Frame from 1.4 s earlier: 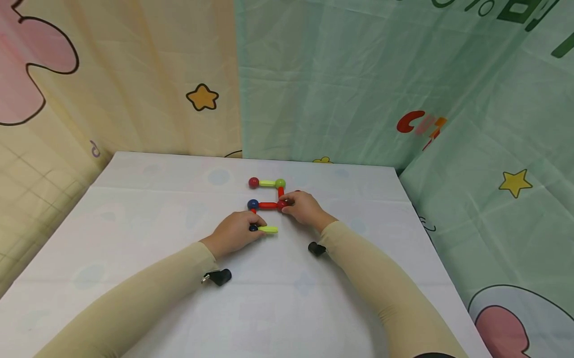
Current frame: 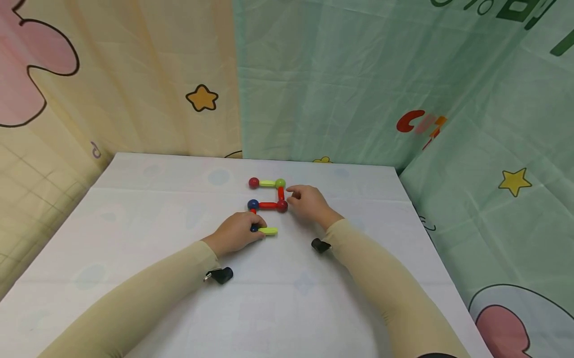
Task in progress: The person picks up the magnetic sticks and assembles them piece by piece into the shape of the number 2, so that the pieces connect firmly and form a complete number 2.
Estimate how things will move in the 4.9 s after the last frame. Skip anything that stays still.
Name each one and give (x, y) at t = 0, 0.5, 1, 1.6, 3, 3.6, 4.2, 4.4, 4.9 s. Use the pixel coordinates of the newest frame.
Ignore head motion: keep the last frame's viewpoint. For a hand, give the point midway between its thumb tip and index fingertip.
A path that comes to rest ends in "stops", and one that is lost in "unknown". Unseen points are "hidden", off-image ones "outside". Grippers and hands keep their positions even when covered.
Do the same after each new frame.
red magnetic ball: (296, 196) (296, 196) (297, 195) (297, 196) (299, 213) (294, 219) (286, 221) stops
right hand: (285, 196) (298, 194) (295, 196) (295, 197) (297, 215) (290, 221) (282, 223) stops

